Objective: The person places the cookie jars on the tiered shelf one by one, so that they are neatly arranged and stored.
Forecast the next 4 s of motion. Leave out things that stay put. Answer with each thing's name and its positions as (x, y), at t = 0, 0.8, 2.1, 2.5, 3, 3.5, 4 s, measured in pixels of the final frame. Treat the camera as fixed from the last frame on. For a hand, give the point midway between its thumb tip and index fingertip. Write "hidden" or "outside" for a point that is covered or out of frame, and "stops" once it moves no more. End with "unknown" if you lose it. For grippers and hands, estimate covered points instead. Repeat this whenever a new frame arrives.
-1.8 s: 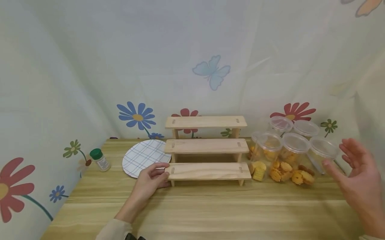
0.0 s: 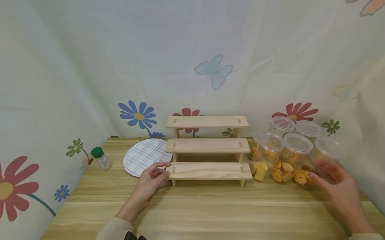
clear jar of round and brown cookies: (315, 163) (347, 135) (281, 92) (237, 97) (209, 98) (189, 100) (179, 100)
right hand: (305, 166) (335, 138) (270, 98) (231, 100) (205, 100) (184, 100) (177, 103)

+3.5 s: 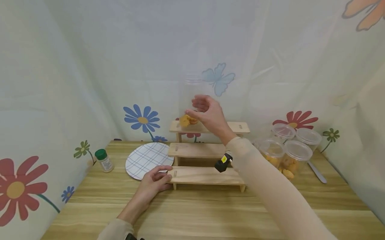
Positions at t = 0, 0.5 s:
clear jar of round and brown cookies: (193, 105) (183, 105)

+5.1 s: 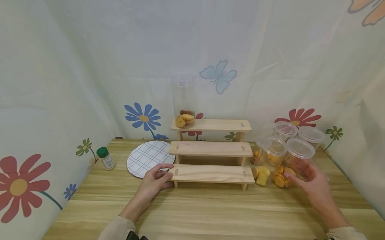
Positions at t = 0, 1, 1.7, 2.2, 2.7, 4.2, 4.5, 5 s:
clear jar of round golden cookies: (292, 164) (293, 164) (304, 154) (312, 139) (316, 111) (225, 99) (218, 103) (215, 103)
right hand: (281, 165) (280, 168) (290, 159) (300, 142) (297, 120) (218, 106) (212, 107) (209, 109)

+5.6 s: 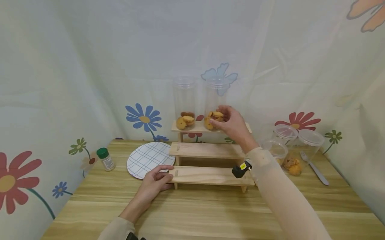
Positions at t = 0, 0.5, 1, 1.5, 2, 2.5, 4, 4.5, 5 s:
clear jar of rectangular yellow biscuits: (269, 163) (269, 163) (269, 163) (269, 163) (269, 163) (268, 166) (276, 154) (280, 136) (264, 112)
right hand: (210, 114) (219, 113) (239, 113) (265, 126) (273, 144) (264, 159) (267, 158) (270, 137) (255, 114)

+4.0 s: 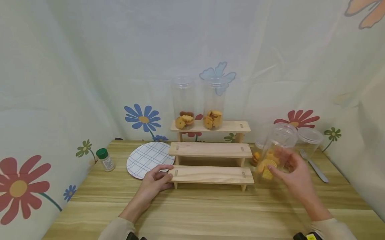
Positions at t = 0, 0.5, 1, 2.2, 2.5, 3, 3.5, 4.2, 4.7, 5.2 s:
clear jar of rectangular yellow biscuits: (275, 153) (278, 134) (263, 110) (243, 105) stops
right hand: (266, 157) (269, 135) (254, 113) (237, 109) (239, 109) (256, 115) (267, 126) (297, 123) (311, 127) (307, 137)

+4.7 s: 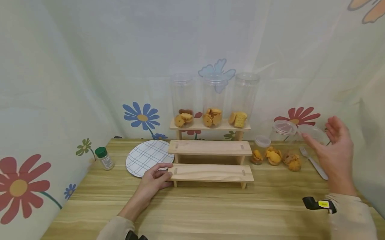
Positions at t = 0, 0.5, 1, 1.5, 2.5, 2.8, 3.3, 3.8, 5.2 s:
clear jar of golden and chocolate chip cookies: (301, 148) (301, 148) (301, 148) (301, 148) (302, 148) (307, 144) (325, 130) (329, 122) (218, 127)
right hand: (311, 125) (308, 135) (299, 140) (292, 146) (290, 150) (293, 147) (308, 133) (314, 124) (211, 125)

